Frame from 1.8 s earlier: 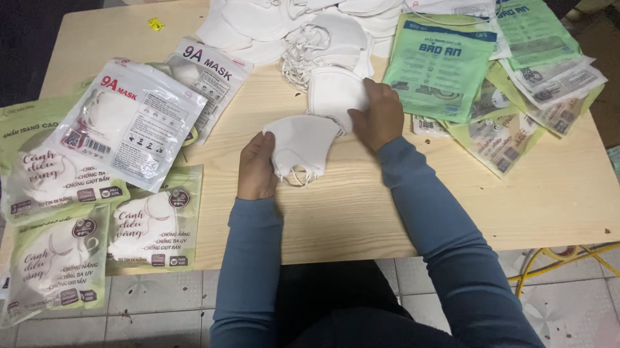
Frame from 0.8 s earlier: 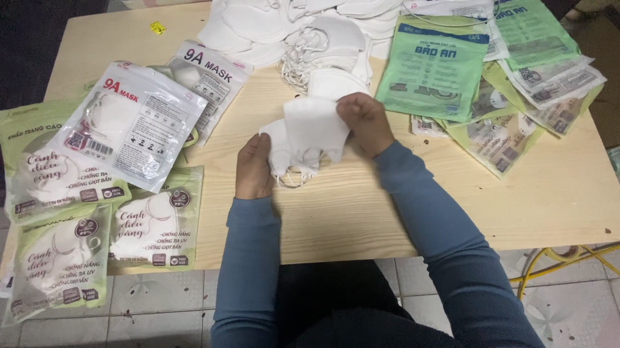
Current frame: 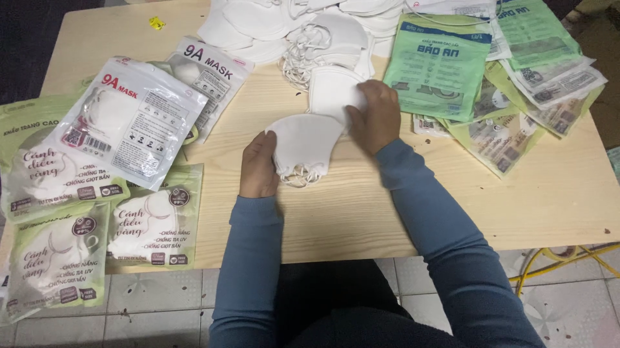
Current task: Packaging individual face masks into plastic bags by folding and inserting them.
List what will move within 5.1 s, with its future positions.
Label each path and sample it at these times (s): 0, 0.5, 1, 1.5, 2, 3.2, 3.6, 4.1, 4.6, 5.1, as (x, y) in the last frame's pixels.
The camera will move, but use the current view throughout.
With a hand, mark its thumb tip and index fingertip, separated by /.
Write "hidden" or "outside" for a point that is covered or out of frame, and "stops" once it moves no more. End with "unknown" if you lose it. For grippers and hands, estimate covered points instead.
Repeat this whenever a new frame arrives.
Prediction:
stack of white face masks: (303, 145) (300, 144) (289, 144) (298, 145) (299, 142) (300, 146) (295, 143) (294, 144) (301, 151) (301, 147)
white face mask: (335, 92) (338, 93) (332, 96) (302, 136) hidden hidden hidden hidden hidden hidden
white face mask: hidden hidden hidden (339, 88) (338, 91) (302, 137) hidden hidden hidden hidden
white face mask: hidden hidden hidden hidden hidden (338, 87) (338, 90) (340, 93) (306, 134) (301, 140)
left hand: (273, 133)/(280, 126) (269, 131)/(276, 125) (262, 130)/(267, 124) (270, 127)/(275, 121) (270, 129)/(273, 122) (277, 129)/(280, 122) (269, 137)/(263, 119) (269, 142)/(272, 126) (266, 128)/(277, 124) (267, 127)/(280, 126)
right hand: (352, 104)/(358, 84) (355, 110)/(365, 90) (338, 94)/(346, 84) (317, 127)/(322, 120) (355, 111)/(366, 88) (319, 126)/(322, 120) (349, 109)/(370, 72) (365, 82)/(370, 74) (325, 116)/(328, 105) (327, 119)/(326, 116)

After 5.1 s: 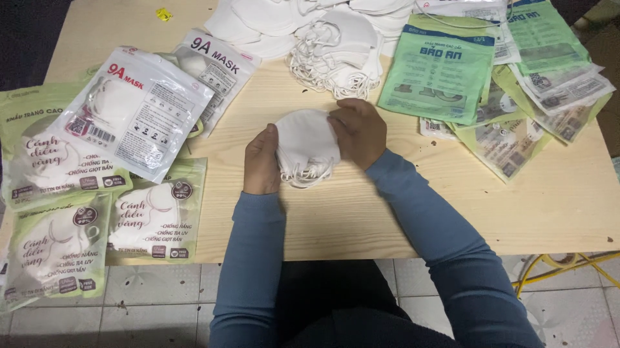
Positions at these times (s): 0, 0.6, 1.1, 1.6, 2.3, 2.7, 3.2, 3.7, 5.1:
stack of white face masks: (306, 145) (308, 143) (317, 147) (296, 135) (310, 150) stops
small bunch of white face masks: (344, 43) (344, 43) (343, 45) (342, 94) (334, 107) stops
white face mask: hidden hidden hidden hidden (341, 98) (316, 134) hidden hidden hidden
left hand: (273, 124)/(286, 123) (288, 128)/(290, 124) (295, 137)/(281, 111) (274, 135)/(272, 121) (288, 143)/(294, 129) (283, 130)/(288, 126) (290, 136)/(293, 133) (289, 137)/(292, 134) (284, 132)/(284, 130)
right hand: (333, 118)/(333, 115) (330, 112)/(333, 106) (364, 64)/(359, 30) (381, 81)/(363, 73) (359, 80)/(359, 78) (336, 114)/(335, 107) (354, 100)/(355, 71) (365, 84)/(362, 84) (357, 101)/(354, 81)

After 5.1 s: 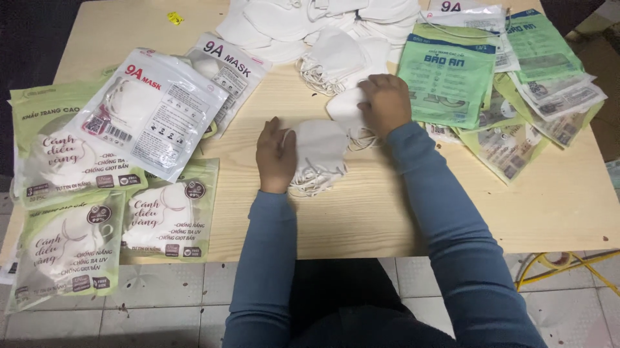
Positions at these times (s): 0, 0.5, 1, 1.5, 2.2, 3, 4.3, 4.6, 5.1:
white face mask: (348, 108) (366, 93) (325, 148) (323, 149) hidden hidden hidden hidden hidden
white face mask: hidden hidden (354, 103) (354, 103) (354, 103) (352, 104) (317, 150) stops
left hand: (292, 134)/(291, 132) (284, 130)/(291, 124) (286, 132)/(295, 130) (288, 130)/(300, 129) (298, 138)/(303, 132) (296, 137)/(304, 135) (289, 134)/(296, 129) stops
right hand: (361, 105)/(359, 85) (396, 81)/(396, 77) (341, 128)/(339, 125) (337, 132)/(336, 128) (353, 118)/(361, 82) (367, 95)/(369, 80) (330, 130)/(338, 120) (331, 131)/(335, 125) (335, 128)/(337, 123)

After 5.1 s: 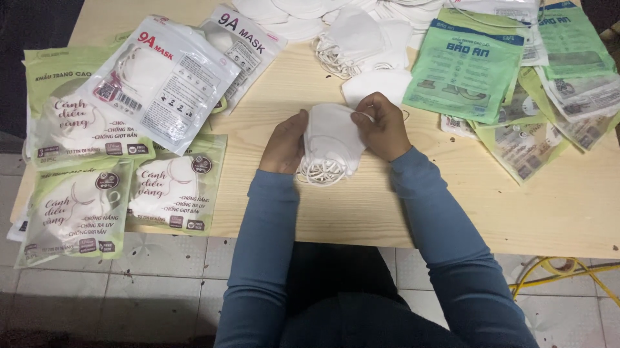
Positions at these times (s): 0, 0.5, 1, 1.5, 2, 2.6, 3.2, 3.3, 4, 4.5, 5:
white face mask: (376, 86) (376, 86) (376, 86) (371, 94) (366, 111) hidden hidden hidden hidden hidden hidden
white face mask: hidden hidden hidden hidden hidden (369, 92) (396, 71) (394, 78) (345, 131) hidden hidden
white face mask: hidden hidden hidden hidden hidden hidden (364, 94) (364, 94) (364, 94) (380, 89) (411, 92)
left hand: (305, 115)/(316, 113) (307, 116)/(313, 112) (315, 123)/(321, 120) (318, 122)/(318, 110) (315, 123)/(323, 115) (318, 123)/(321, 122) (317, 121)/(323, 127) (315, 120)/(323, 122) (320, 120)/(321, 115) (317, 122)/(317, 100) (319, 118)/(327, 114)
right hand: (354, 113)/(358, 108) (363, 112)/(368, 105) (378, 98)/(392, 60) (393, 85)/(390, 81) (386, 91)/(387, 89) (383, 99)/(390, 63) (429, 60)/(429, 60) (430, 59)/(434, 60) (375, 89)/(380, 87) (394, 81)/(400, 75) (408, 87)/(420, 71)

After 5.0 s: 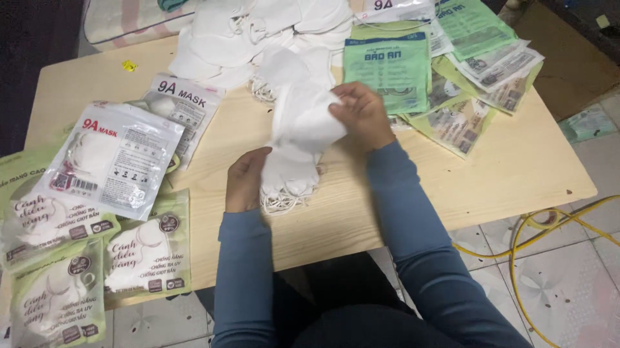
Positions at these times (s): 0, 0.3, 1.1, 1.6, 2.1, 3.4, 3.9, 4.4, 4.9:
stack of white face masks: (289, 176) (287, 172) (296, 165) (276, 163) (223, 167) (267, 170) (277, 161) (268, 166) (277, 162)
white face mask: (308, 118) (295, 155) (297, 156) hidden hidden hidden hidden hidden hidden
small bunch of white face masks: hidden hidden hidden hidden (275, 171) (299, 142) (278, 152) (294, 136) (277, 153)
left hand: (261, 154)/(268, 148) (250, 145)/(267, 149) (266, 151)/(269, 151) (244, 153)/(246, 148) (203, 165)/(201, 144) (245, 151)/(246, 140) (248, 148)/(255, 140) (242, 149)/(245, 141) (253, 149)/(250, 141)
right hand: (326, 107)/(333, 91) (305, 137)/(303, 122) (310, 131)/(310, 123) (321, 107)/(320, 110) (282, 171)/(284, 136) (303, 128)/(306, 115) (288, 136)/(292, 129) (298, 121)/(301, 116) (285, 141)/(287, 135)

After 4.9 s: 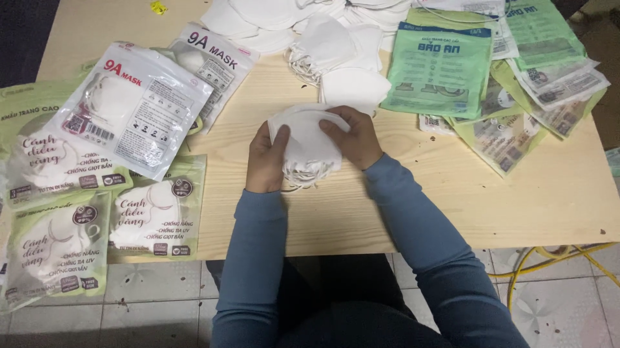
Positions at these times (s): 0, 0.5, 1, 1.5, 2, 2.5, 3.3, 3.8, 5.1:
white face mask: (354, 88) (354, 88) (346, 95) (306, 133) hidden hidden hidden hidden hidden
white face mask: hidden hidden hidden (347, 86) (347, 86) (345, 96) (307, 139) hidden hidden
white face mask: hidden hidden hidden hidden hidden hidden (347, 88) (346, 93) (309, 136)
left hand: (286, 125)/(284, 115) (270, 125)/(266, 114) (274, 128)/(272, 117) (272, 124)/(274, 114) (281, 129)/(277, 116) (284, 132)/(279, 120) (277, 124)/(278, 115) (287, 132)/(281, 118) (282, 127)/(281, 118)
right hand: (320, 122)/(323, 116) (359, 104)/(380, 70) (379, 84)/(379, 80) (339, 108)/(338, 105) (357, 103)/(379, 70) (371, 88)/(373, 87) (335, 118)/(336, 114) (357, 108)/(376, 78) (331, 121)/(335, 118)

